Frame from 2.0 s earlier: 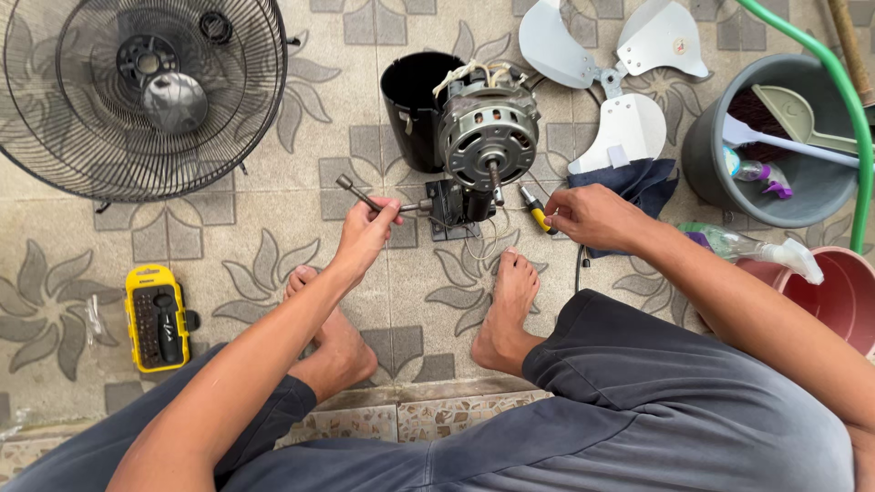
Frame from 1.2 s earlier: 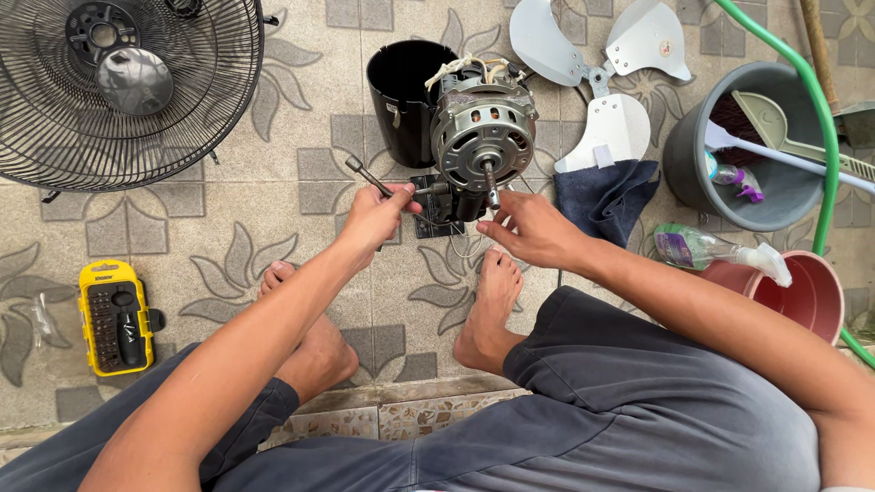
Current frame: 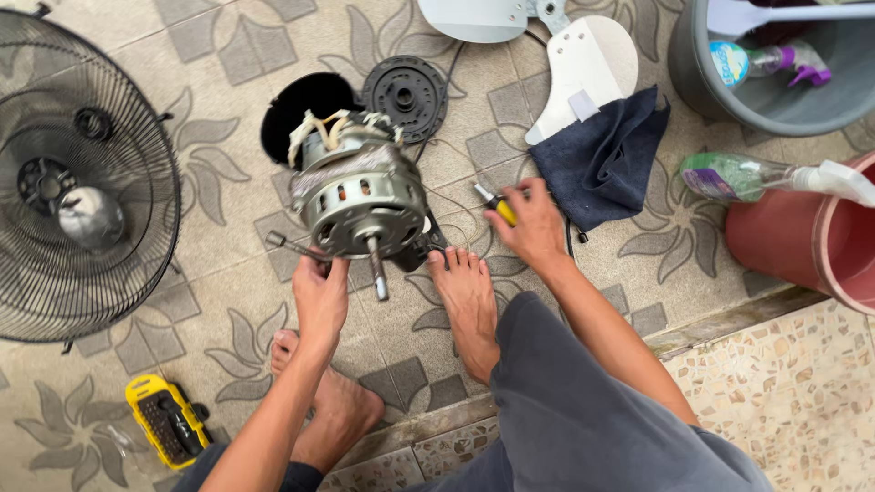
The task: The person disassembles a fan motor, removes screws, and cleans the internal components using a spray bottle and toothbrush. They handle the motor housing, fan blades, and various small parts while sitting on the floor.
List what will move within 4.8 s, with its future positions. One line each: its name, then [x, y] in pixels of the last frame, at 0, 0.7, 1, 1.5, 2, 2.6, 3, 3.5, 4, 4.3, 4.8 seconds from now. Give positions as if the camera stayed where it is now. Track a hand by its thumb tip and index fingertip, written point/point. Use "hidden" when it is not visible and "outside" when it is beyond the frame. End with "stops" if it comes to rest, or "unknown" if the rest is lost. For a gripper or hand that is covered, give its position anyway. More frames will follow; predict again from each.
Y-shaped metal socket wrench: [317, 254] [287, 238] [297, 243] [327, 254] stops
yellow and black socket screwdriver: [498, 205] [476, 198] [465, 197] hidden hidden [460, 208] [459, 222] [463, 215] [454, 217] stops
right hand: [489, 216]/[506, 193] [471, 217]/[462, 192] [455, 209]/[445, 194] [462, 222]/[470, 208] [480, 218]/[493, 207] [446, 235]/[452, 218] [462, 237]/[470, 210] [450, 231]/[456, 219] [453, 233]/[460, 208] [453, 231]/[460, 214] [452, 235]/[454, 208]

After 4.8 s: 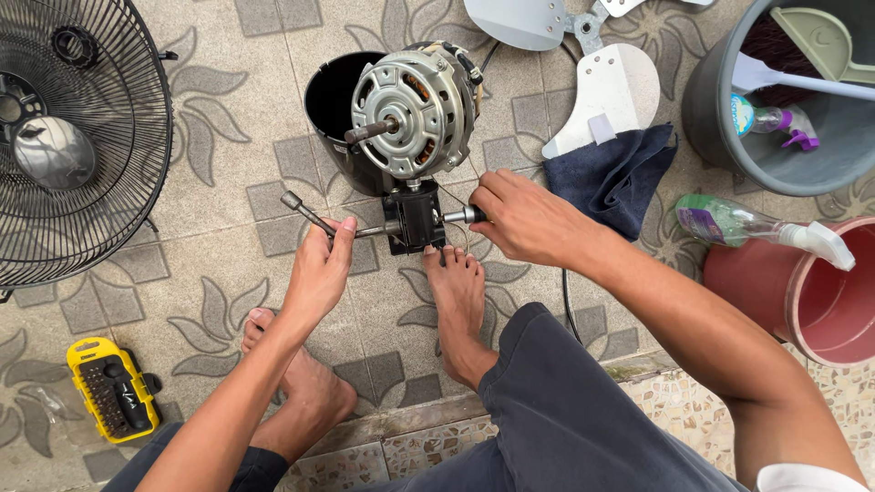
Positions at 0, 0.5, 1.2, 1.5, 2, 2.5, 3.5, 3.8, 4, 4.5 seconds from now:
left hand: [351, 221]/[344, 238] [349, 222]/[341, 238] [351, 227]/[345, 242] [350, 222]/[342, 238] [354, 224]/[346, 240] [350, 222]/[344, 241] [361, 238]/[348, 235] [360, 236]/[347, 235] [358, 234]/[346, 234] [352, 234]/[342, 235]

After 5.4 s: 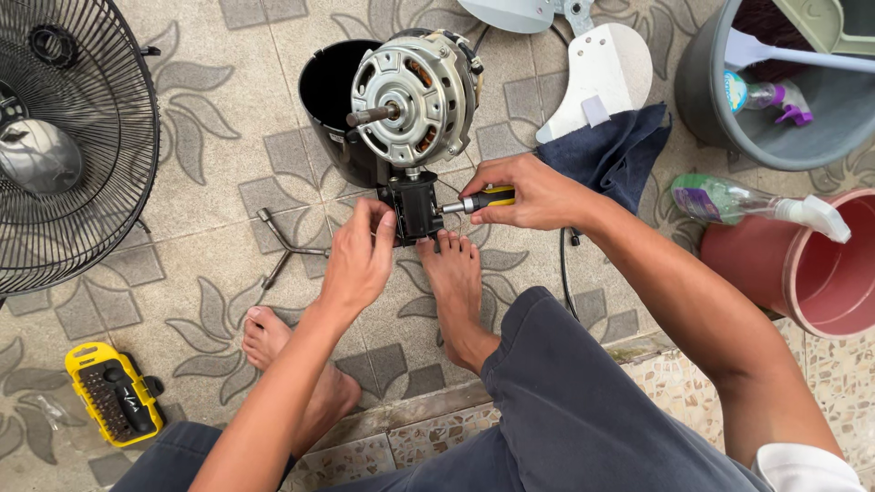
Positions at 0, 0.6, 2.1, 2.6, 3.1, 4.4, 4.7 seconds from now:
yellow and black socket screwdriver: [485, 200] [469, 211] [528, 182] [507, 213] [513, 226] stops
silver fan motor: [414, 101] [414, 101] [414, 101] [414, 101] [416, 104] [395, 114] [391, 113]
black fan mounting bracket: [412, 208] [406, 211] [411, 207] [414, 213] [418, 218] [412, 228] [410, 227]
left hand: [391, 213]/[386, 216] [371, 200]/[381, 234] [366, 215]/[376, 198] [392, 222]/[402, 199] [401, 228]/[408, 208] [398, 241]/[397, 221] [394, 240]/[396, 214]
right hand: [474, 223]/[466, 197] [470, 225]/[475, 203] [512, 195]/[527, 171] [495, 218]/[505, 208] [508, 73]/[455, 75] [462, 71]/[425, 69] [459, 80]/[435, 62]

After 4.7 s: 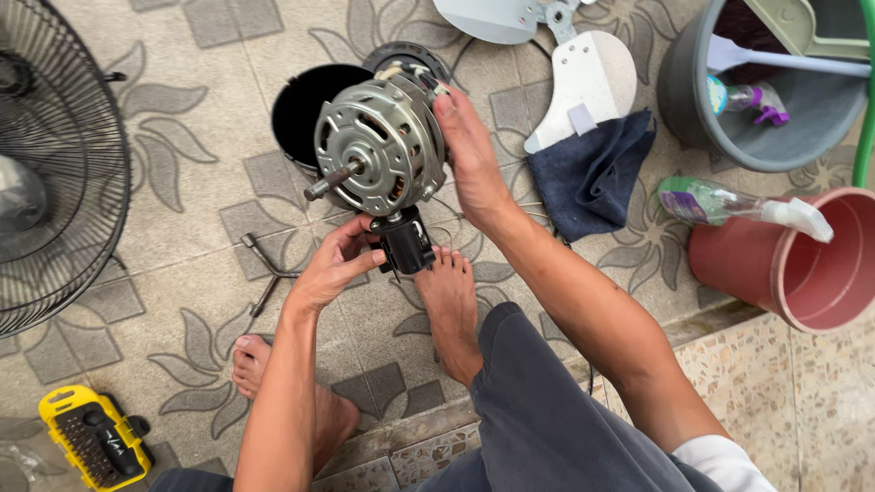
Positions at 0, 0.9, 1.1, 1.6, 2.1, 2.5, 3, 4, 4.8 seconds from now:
silver fan motor: [381, 145] [385, 168] [379, 180] [372, 199] [374, 197] [422, 190] [453, 189] [454, 227] [448, 217]
black fan mounting bracket: [402, 243] [409, 245] [417, 255] [388, 290] [399, 270] [417, 274] [345, 261] [334, 274] [319, 270]
black cylindrical motor cover: [304, 118] [304, 118] [304, 118] [304, 118] [304, 118] [356, 170] [335, 136] [354, 187] [354, 187]
left hand: [387, 258]/[388, 231] [311, 267]/[334, 271] [331, 326]/[347, 322] [343, 284]/[352, 273] [405, 303]/[374, 249] [412, 302]/[387, 253] [350, 291]/[333, 241] [407, 303]/[377, 265] [357, 301]/[351, 299]
right hand: [448, 103]/[424, 83] [332, 147]/[375, 93] [328, 141]/[383, 115] [346, 186]/[335, 133] [365, 265]/[310, 157] [389, 197]/[394, 147] [455, 188]/[465, 152] [460, 267]/[477, 197] [365, 285]/[368, 250]

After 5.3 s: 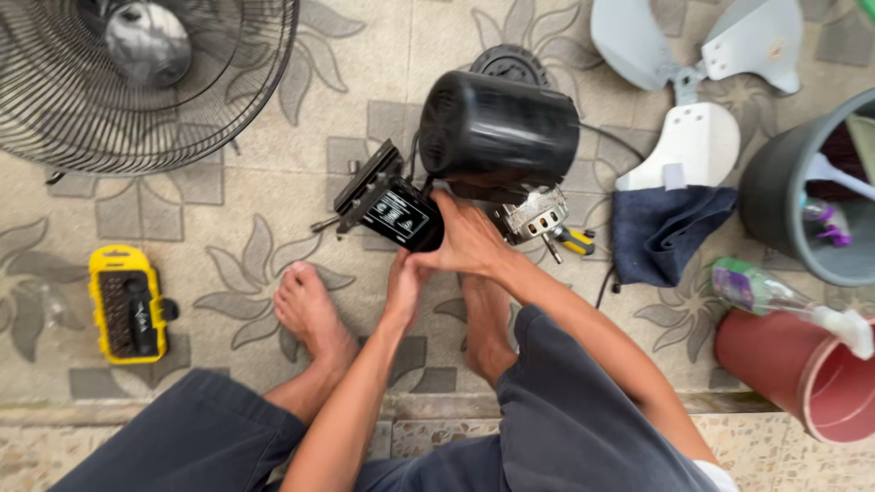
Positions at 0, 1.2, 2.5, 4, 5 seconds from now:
silver fan motor: [530, 213] [549, 200] [564, 182] [560, 191] [554, 190]
black fan mounting bracket: [390, 208] [635, 175] [662, 147] [628, 148] [615, 142]
black cylindrical motor cover: [499, 131] [609, 96] [631, 78] [620, 75] [619, 67]
left hand: [418, 254]/[428, 238] [573, 240]/[570, 249] [587, 221]/[575, 230] [584, 231]/[569, 231] [562, 217]/[554, 255]
right hand: [417, 261]/[436, 196] [620, 248]/[609, 226] [632, 210]/[616, 207] [621, 212]/[615, 198] [618, 211]/[614, 182]

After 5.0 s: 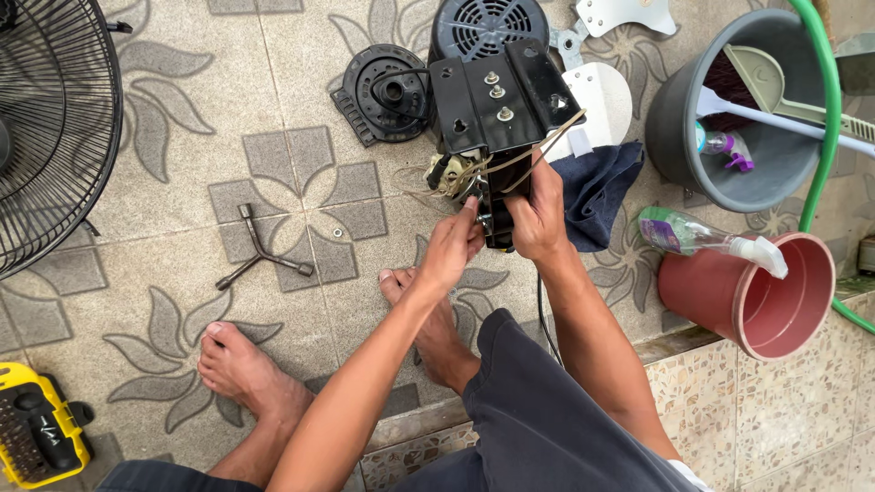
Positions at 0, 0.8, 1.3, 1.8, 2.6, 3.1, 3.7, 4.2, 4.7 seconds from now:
silver fan motor: [457, 174] [459, 174] [460, 178] [453, 178] [454, 181] [449, 183] [455, 181] [483, 172] [464, 180]
black fan mounting bracket: [503, 116] [502, 114] [509, 120] [526, 131] [522, 126] [514, 131] [518, 127] [590, 105] [511, 90]
black cylindrical motor cover: [488, 34] [488, 33] [480, 37] [473, 46] [460, 45] [456, 50] [454, 48] [478, 56] [453, 40]
silver bolt: [484, 220] [485, 222] [486, 220] [488, 220] [491, 220] [488, 221] [485, 222] [364, 200] [377, 245]
left hand: [469, 201]/[470, 241] [474, 199]/[472, 236] [477, 198]/[473, 239] [488, 215]/[481, 233] [490, 228]/[480, 215] [479, 224]/[470, 228] [462, 220]/[450, 230] [395, 229]/[392, 226] [367, 245]/[365, 238]
right hand: [515, 192]/[506, 163] [514, 192]/[502, 153] [516, 191]/[507, 174] [526, 195]/[509, 191] [524, 199]/[508, 187] [524, 205]/[503, 189] [521, 198]/[505, 180] [563, 174]/[552, 153] [523, 184]/[517, 150]

